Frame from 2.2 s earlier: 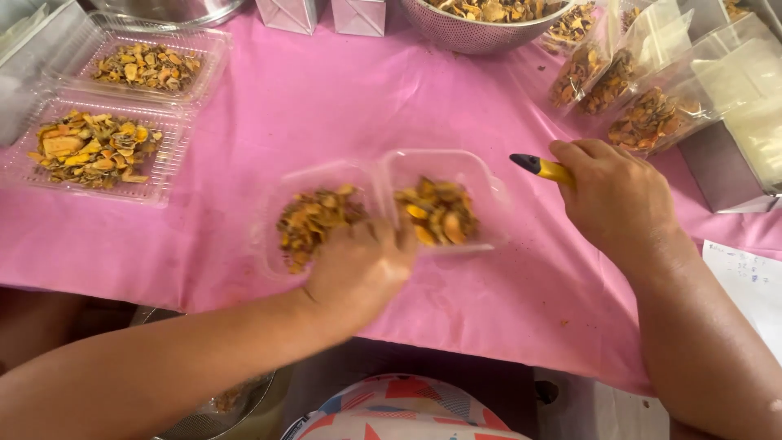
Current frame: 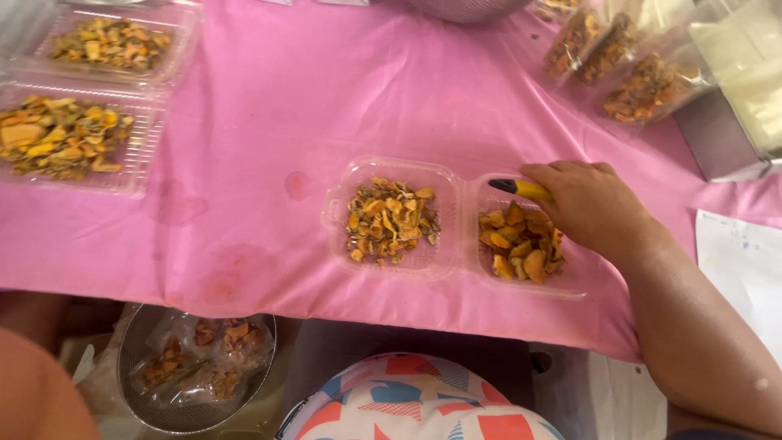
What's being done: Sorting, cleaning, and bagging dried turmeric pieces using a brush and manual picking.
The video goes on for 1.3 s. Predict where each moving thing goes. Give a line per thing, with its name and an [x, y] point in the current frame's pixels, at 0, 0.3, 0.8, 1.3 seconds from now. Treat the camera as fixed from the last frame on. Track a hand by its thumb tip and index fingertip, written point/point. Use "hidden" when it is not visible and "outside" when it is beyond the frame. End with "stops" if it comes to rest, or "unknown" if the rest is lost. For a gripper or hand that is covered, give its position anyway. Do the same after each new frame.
yellow-handled brush with black tip: [525, 189] [521, 190] [535, 186] [470, 207]
left hand: [310, 58]/[328, 29] [343, 83]/[361, 59] unknown
right hand: [533, 191]/[525, 171] [528, 189]/[521, 170] [530, 191]/[529, 164] [485, 244]/[478, 184]

